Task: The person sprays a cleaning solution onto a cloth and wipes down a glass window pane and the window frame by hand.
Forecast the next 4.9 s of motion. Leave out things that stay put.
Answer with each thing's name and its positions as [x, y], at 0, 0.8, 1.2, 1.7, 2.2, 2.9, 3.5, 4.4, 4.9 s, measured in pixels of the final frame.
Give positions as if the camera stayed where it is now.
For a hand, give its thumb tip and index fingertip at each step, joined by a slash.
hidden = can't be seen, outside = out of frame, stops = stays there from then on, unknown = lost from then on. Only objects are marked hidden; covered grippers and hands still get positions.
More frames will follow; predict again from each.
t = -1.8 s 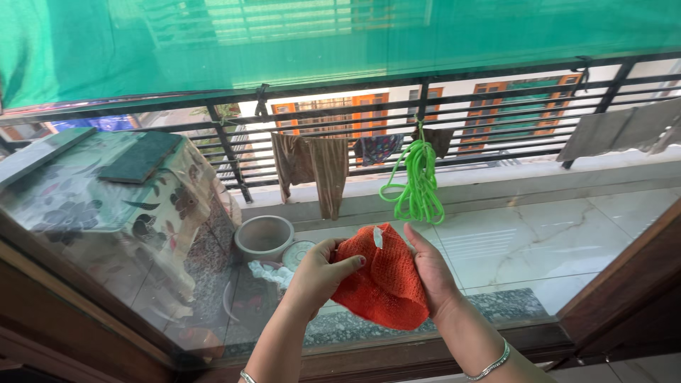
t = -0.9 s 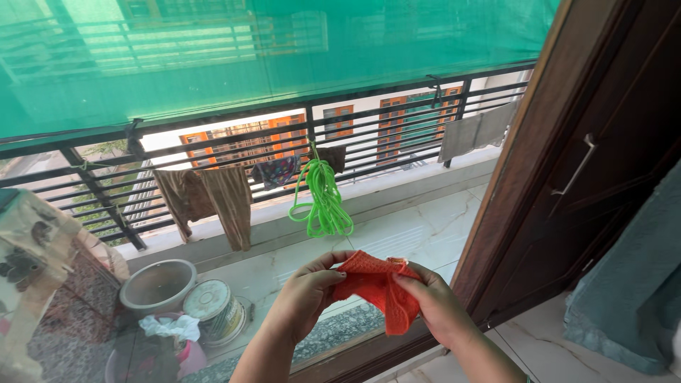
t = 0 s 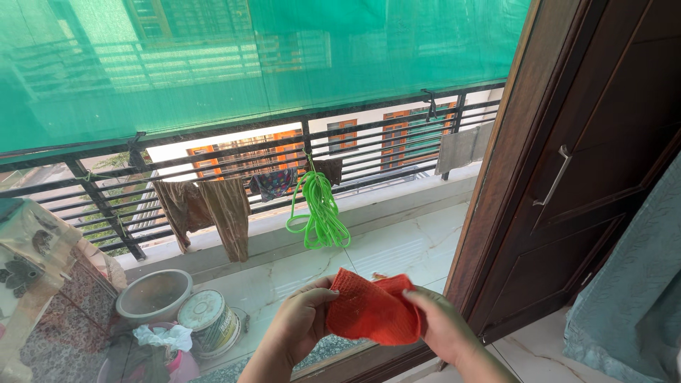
orange knitted cloth: [375, 310] [371, 295] [366, 283] [363, 295] [362, 306] outside outside stops
left hand: [333, 290]/[353, 279] [329, 287]/[332, 268] [324, 281]/[324, 271] [326, 278]/[331, 288] [343, 279]/[368, 288] outside outside outside outside
right hand: [410, 290]/[393, 290] [400, 306]/[393, 272] [409, 279]/[409, 271] [399, 276]/[396, 276] [347, 332]/[364, 297] outside outside outside outside

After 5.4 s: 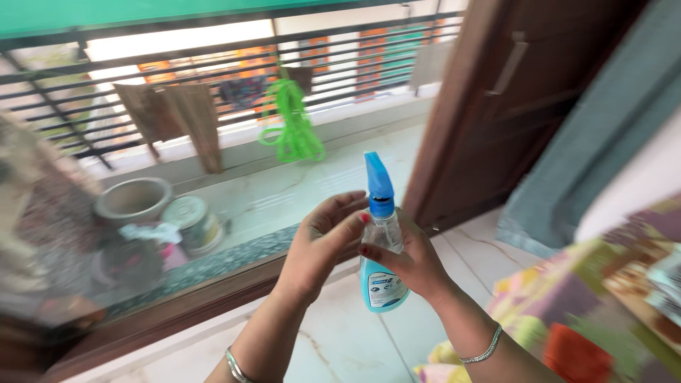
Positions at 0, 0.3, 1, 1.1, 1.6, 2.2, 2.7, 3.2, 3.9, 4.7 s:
blue spray bottle: [382, 243] [243, 230] [151, 194] [154, 190] [185, 164] [233, 147] [269, 134] [317, 125] [389, 114] [319, 113]
left hand: [358, 216]/[362, 196] [265, 212]/[248, 164] [147, 169]/[134, 152] [150, 164]/[132, 149] [178, 146]/[154, 131] [228, 129]/[210, 110] [270, 120]/[257, 103] [318, 113]/[309, 100] [398, 97]/[396, 84] [315, 112]/[307, 100]
right hand: [364, 249]/[367, 220] [257, 241]/[267, 203] [172, 221]/[170, 186] [175, 219]/[169, 182] [190, 192]/[177, 162] [225, 165]/[221, 138] [272, 138]/[267, 123] [318, 129]/[313, 126] [405, 118]/[398, 128] [319, 120]/[311, 113]

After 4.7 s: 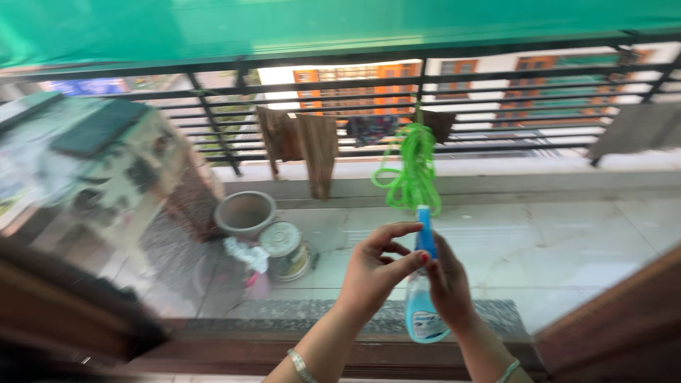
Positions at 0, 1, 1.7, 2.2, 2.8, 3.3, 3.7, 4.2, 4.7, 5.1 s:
blue spray bottle: [427, 285] [142, 321] [88, 292] [77, 280] [131, 312] [185, 333] [202, 338] [242, 341] [289, 341] [338, 354]
left hand: [424, 258]/[419, 228] [93, 276]/[110, 250] [24, 261]/[36, 243] [14, 248]/[30, 234] [101, 285]/[118, 269] [162, 317]/[172, 300] [177, 320]/[186, 306] [228, 323]/[237, 305] [275, 320]/[282, 304] [333, 330]/[340, 315]
right hand: [429, 257]/[422, 229] [114, 283]/[132, 258] [44, 270]/[67, 244] [39, 258]/[69, 246] [114, 296]/[136, 272] [167, 325]/[185, 302] [180, 332]/[198, 311] [229, 331]/[251, 302] [275, 329]/[292, 312] [332, 338]/[349, 316]

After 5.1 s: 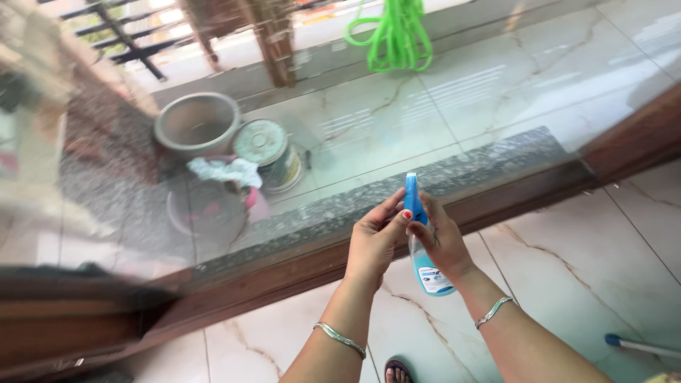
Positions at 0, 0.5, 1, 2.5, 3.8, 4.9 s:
blue spray bottle: [424, 243] [474, 235] [478, 228] [593, 225] outside outside
left hand: [408, 214]/[404, 193] [462, 191]/[456, 173] [474, 186]/[466, 166] [650, 171]/[631, 152] outside unknown
right hand: [410, 224]/[412, 192] [464, 209]/[453, 196] [475, 200]/[462, 177] [649, 177]/[596, 170] outside unknown

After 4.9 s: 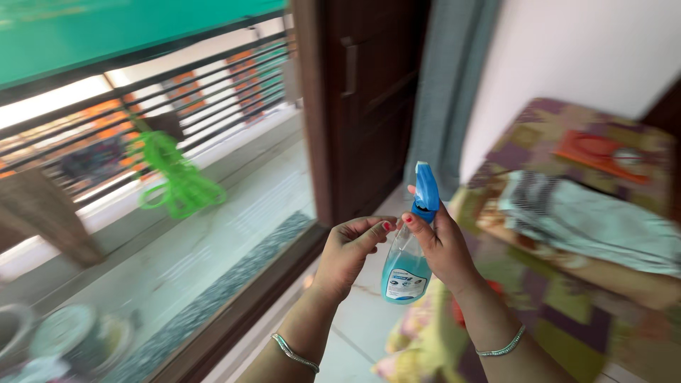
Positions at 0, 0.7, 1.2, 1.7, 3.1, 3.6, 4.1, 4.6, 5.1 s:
orange knitted cloth: [475, 302] [475, 302] [475, 302] [460, 305] outside outside outside outside hidden
blue spray bottle: [412, 243] [502, 228] [485, 224] [485, 224] hidden hidden hidden hidden hidden
left hand: [385, 227]/[395, 224] [487, 222]/[490, 222] [476, 237]/[474, 233] [441, 266]/[441, 260] outside outside outside outside unknown
right hand: [408, 215]/[413, 190] [511, 205]/[515, 190] [491, 256]/[501, 239] [454, 291]/[460, 286] outside outside outside outside outside

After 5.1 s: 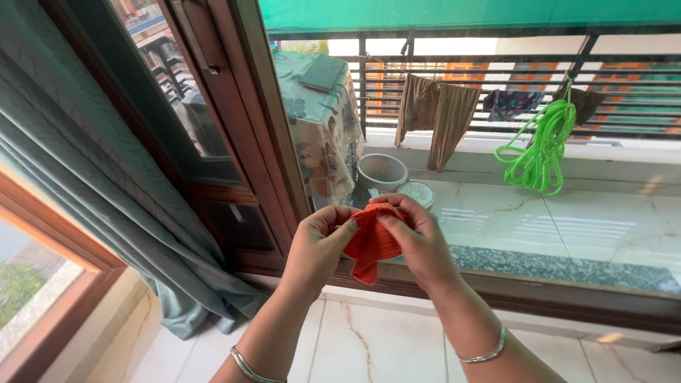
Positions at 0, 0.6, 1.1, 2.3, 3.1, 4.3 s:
orange knitted cloth: [372, 239] [364, 230] [370, 217] [418, 227] [417, 243] [426, 175]
left hand: [357, 219]/[363, 219] [343, 206]/[351, 203] [350, 194]/[357, 194] [405, 205]/[411, 206] [407, 216]/[416, 219] [413, 152]/[421, 153]
right hand: [384, 214]/[374, 206] [383, 206]/[372, 202] [380, 197]/[370, 197] [432, 209]/[423, 210] [445, 231]/[437, 222] [470, 164]/[460, 161]

